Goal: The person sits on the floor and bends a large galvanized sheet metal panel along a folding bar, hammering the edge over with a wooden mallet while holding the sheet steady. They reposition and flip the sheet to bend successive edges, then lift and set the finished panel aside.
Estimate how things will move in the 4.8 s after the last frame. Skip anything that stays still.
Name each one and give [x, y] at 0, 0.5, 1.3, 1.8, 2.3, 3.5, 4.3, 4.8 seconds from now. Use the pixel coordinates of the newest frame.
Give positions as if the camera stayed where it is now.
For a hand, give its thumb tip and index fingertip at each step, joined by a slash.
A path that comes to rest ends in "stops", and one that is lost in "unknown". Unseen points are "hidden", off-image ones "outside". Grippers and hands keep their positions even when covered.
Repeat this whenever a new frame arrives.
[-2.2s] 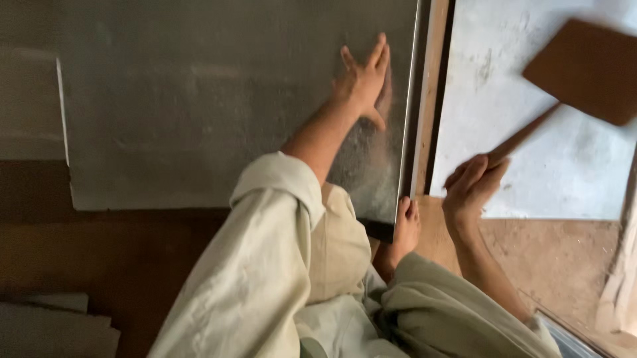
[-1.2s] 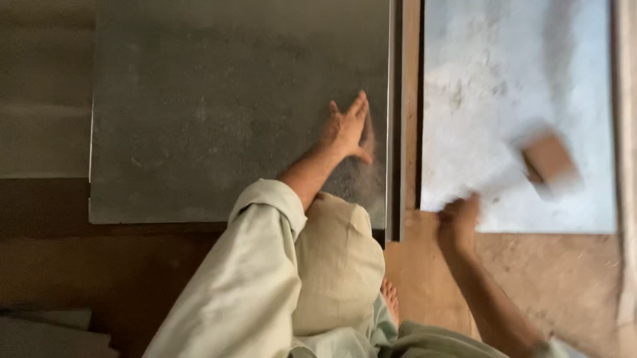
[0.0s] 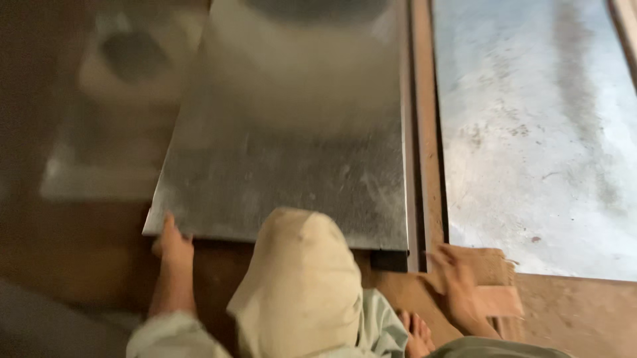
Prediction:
galvanized sheet with folded edges: [294, 114] [378, 101] outside [564, 171] [557, 146] outside outside outside
left hand: [169, 209]/[171, 222] [136, 89]/[119, 90] outside [436, 157]/[433, 119] [447, 137]/[443, 129] outside outside outside
right hand: [428, 278]/[436, 254] [381, 249]/[386, 222] [439, 250]/[446, 239] [453, 280]/[443, 274] [473, 295]/[511, 284] [477, 355]/[525, 350] outside outside

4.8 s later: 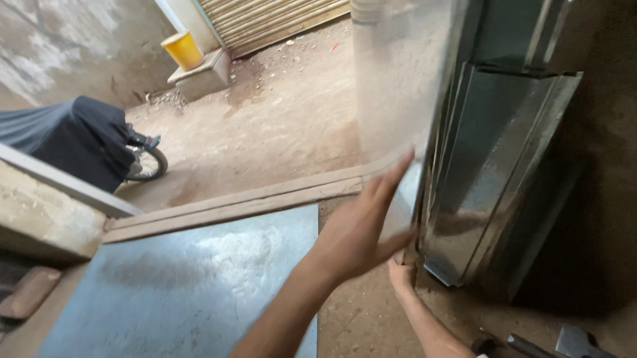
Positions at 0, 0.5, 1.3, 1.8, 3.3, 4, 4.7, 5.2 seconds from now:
galvanized sheet with folded edges: [403, 89] [406, 155] hidden hidden outside stops
left hand: [415, 237]/[404, 150] outside outside outside outside outside outside outside
right hand: [384, 246]/[393, 244] [405, 267]/[413, 256] outside outside outside outside outside outside

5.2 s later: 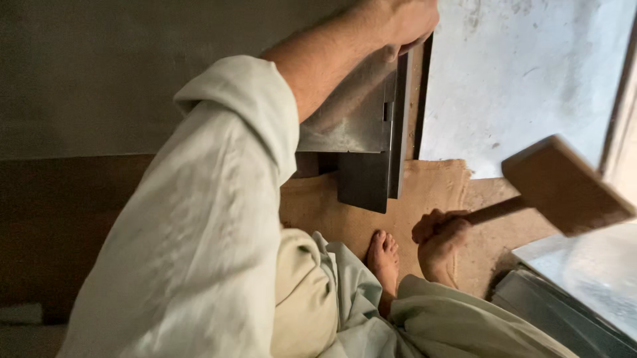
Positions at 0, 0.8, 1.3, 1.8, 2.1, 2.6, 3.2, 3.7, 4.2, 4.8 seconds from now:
wooden mallet: [545, 195] [502, 57] outside outside outside outside outside outside outside outside
galvanized sheet with notched edge: [139, 55] outside outside outside outside outside outside outside outside outside
left hand: [407, 42]/[402, 39] outside outside outside outside outside outside outside outside outside
right hand: [464, 215]/[445, 224] [465, 134]/[455, 150] outside/[464, 15] outside outside outside outside outside outside outside/[456, 14]

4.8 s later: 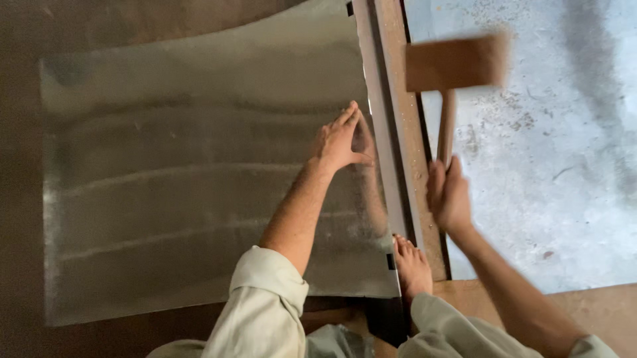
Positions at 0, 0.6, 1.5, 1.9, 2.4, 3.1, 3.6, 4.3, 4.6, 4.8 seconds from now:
wooden mallet: [451, 80] [418, 161] [495, 135] [408, 107] [403, 87] [451, 62] [464, 26] [430, 3] [452, 12] [424, 31]
galvanized sheet with notched edge: [214, 169] [211, 167] [214, 161] [213, 161] [216, 162] [215, 155] [217, 159] [224, 165] stops
left hand: [369, 164]/[356, 105] [366, 169]/[355, 103] [367, 177]/[355, 110] [365, 175]/[354, 109] [364, 175]/[354, 107] [381, 147]/[350, 103] [370, 140]/[351, 101] [361, 171]/[349, 104] stops
right hand: [436, 161]/[438, 172] [432, 227]/[441, 226] [443, 188]/[426, 203] [416, 167]/[412, 183] [411, 146]/[407, 163] [428, 119]/[414, 139] [425, 91]/[414, 111] [412, 56]/[400, 86] [418, 60]/[406, 88] [414, 83]/[400, 108]

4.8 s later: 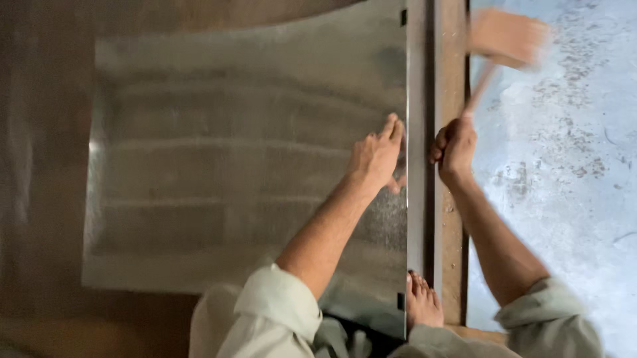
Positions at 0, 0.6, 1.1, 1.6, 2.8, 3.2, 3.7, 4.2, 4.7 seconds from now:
wooden mallet: [498, 54] [505, 104] [470, 203] [487, 224] [527, 241] [489, 183] [514, 220] [505, 253] [492, 287]
galvanized sheet with notched edge: [249, 164] [239, 158] [227, 168] [233, 173] [234, 184] [227, 180] [224, 181] [221, 173] [218, 176]
left hand: [389, 191]/[395, 121] [391, 189]/[396, 118] [394, 185]/[406, 121] [398, 201]/[413, 162] [405, 207]/[411, 120] [395, 208]/[397, 125] [396, 204]/[420, 139] [399, 196]/[411, 149] [402, 192]/[409, 152]
right hand: [472, 111]/[449, 135] [464, 160]/[451, 173] [442, 259]/[451, 265] [491, 300]/[476, 310] [428, 278]/[435, 270] [472, 230]/[453, 254] [483, 280]/[467, 292] [414, 279]/[418, 259] [411, 271]/[419, 257]

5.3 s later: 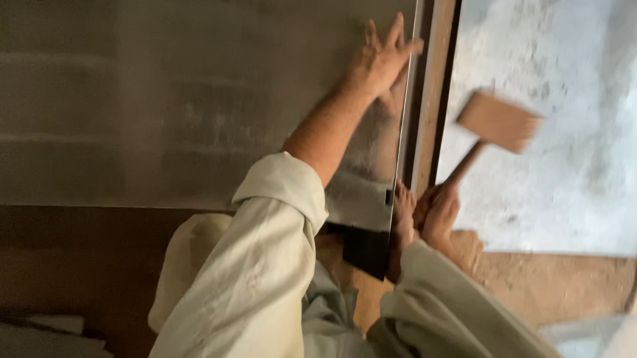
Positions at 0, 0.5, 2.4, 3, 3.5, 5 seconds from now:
wooden mallet: [490, 134] [456, 156] [429, 231] [489, 208] [510, 183] [465, 10]
galvanized sheet with notched edge: [194, 75] [189, 69] [216, 117] [212, 98] [206, 86] [217, 52]
left hand: [383, 105]/[416, 42] [374, 108]/[395, 24] [407, 153]/[444, 88] [389, 147]/[396, 63] [384, 152]/[393, 64] [392, 104]/[384, 63]
right hand: [451, 188]/[429, 202] [438, 203]/[445, 205] [388, 192]/[396, 179] [440, 238]/[443, 228] [433, 225]/[436, 218] [440, 96]/[435, 111]

